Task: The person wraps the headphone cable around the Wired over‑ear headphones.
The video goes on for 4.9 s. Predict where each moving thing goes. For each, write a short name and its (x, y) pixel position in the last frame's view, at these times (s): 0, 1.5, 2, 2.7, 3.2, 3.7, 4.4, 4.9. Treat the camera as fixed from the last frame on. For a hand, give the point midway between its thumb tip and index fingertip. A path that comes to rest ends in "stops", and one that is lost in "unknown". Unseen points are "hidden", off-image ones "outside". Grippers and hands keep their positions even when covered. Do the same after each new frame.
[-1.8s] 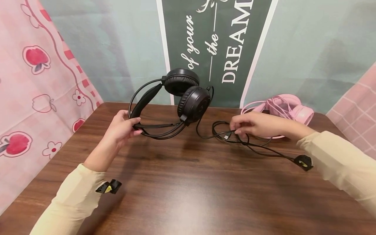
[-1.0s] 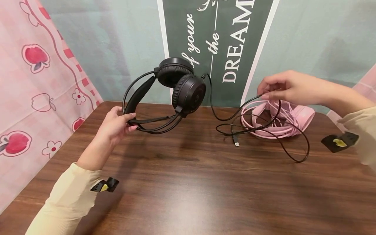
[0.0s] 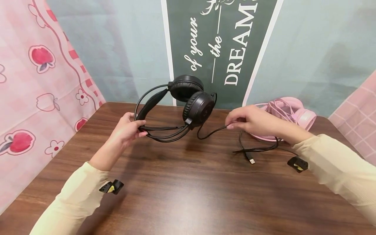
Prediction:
black over-ear headphones: (181, 107) (199, 123) (196, 124) (195, 132) (191, 131) (185, 135) (191, 141) (207, 146)
black USB headphone cable: (244, 136) (246, 134) (247, 131) (248, 132) (250, 133) (257, 126) (252, 119) (250, 109)
left hand: (144, 119) (161, 123) (157, 123) (156, 128) (152, 128) (145, 130) (153, 133) (169, 134)
right hand: (232, 129) (229, 116) (241, 112) (247, 115) (251, 116) (262, 110) (256, 98) (250, 89)

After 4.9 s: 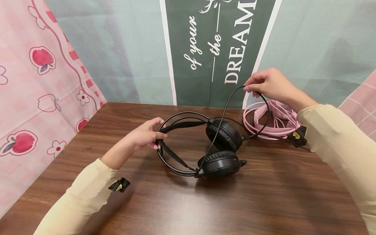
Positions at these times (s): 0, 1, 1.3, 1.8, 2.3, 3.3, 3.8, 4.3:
black over-ear headphones: (207, 146) (216, 148) (216, 141) (205, 130) (194, 120) (188, 107) (184, 105) (173, 98)
black USB headphone cable: (250, 108) (239, 109) (240, 109) (252, 121) (249, 121) (249, 121) (245, 127) (248, 125)
left hand: (168, 133) (178, 134) (175, 132) (164, 128) (153, 123) (148, 117) (144, 118) (136, 117)
right hand: (250, 88) (243, 99) (242, 106) (250, 113) (255, 113) (256, 107) (253, 119) (260, 123)

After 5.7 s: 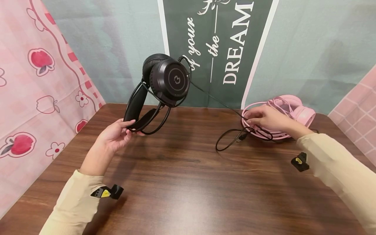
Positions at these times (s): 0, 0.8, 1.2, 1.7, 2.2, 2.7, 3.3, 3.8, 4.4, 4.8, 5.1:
black over-ear headphones: (159, 91) (172, 96) (181, 99) (192, 103) (196, 106) (196, 108) (196, 115) (194, 116) (194, 119) (197, 121) (198, 122)
black USB headphone cable: (244, 124) (233, 132) (228, 135) (232, 135) (234, 137) (239, 137) (240, 137) (244, 134) (241, 140) (241, 140) (243, 137)
left hand: (136, 120) (144, 121) (152, 121) (160, 122) (162, 122) (162, 121) (164, 125) stops
right hand: (251, 122) (241, 134) (233, 137) (228, 138) (225, 138) (223, 129) (227, 125) (233, 119) (218, 127) (223, 120) (232, 114)

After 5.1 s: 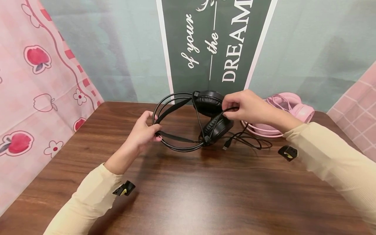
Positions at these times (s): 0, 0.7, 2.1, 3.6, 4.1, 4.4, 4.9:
black over-ear headphones: (197, 120) (194, 122) (190, 126) (197, 117) (207, 137) (211, 139) (216, 141)
black USB headphone cable: (242, 135) (247, 133) (251, 122) (248, 110) (245, 106) (241, 100) (231, 104)
left hand: (161, 124) (157, 125) (150, 129) (153, 123) (165, 132) (170, 133) (174, 133)
right hand: (231, 112) (245, 102) (263, 95) (268, 63) (251, 71) (242, 73) (236, 93)

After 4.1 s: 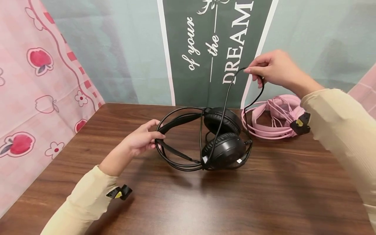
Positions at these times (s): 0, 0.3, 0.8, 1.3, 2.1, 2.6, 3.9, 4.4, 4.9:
black over-ear headphones: (207, 138) (212, 140) (217, 142) (212, 128) (197, 116) (189, 110) (171, 99) (173, 105) (174, 105)
black USB headphone cable: (246, 108) (241, 102) (231, 106) (247, 134) (245, 136) (252, 134) stops
left hand: (166, 133) (171, 134) (175, 134) (168, 130) (155, 125) (149, 123) (133, 120) (135, 123) (138, 125)
right hand: (251, 73) (242, 75) (237, 95) (243, 105) (252, 111) (259, 116) (271, 110) (270, 110) (266, 112)

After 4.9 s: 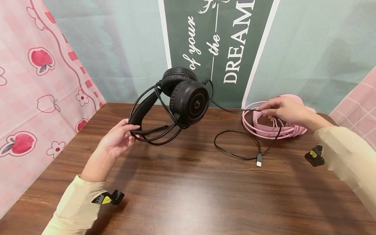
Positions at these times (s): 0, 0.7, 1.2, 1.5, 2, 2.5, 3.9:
black over-ear headphones: (175, 104) (175, 104) (178, 107) (181, 111) (185, 114) (190, 118) (193, 123)
black USB headphone cable: (253, 132) (250, 131) (241, 135) (236, 137) (232, 140) (229, 144) (226, 149)
left hand: (139, 125) (140, 124) (144, 125) (146, 125) (151, 127) (155, 129) (159, 131)
right hand: (267, 112) (261, 117) (243, 129) (238, 134) (233, 139) (228, 145) (219, 143)

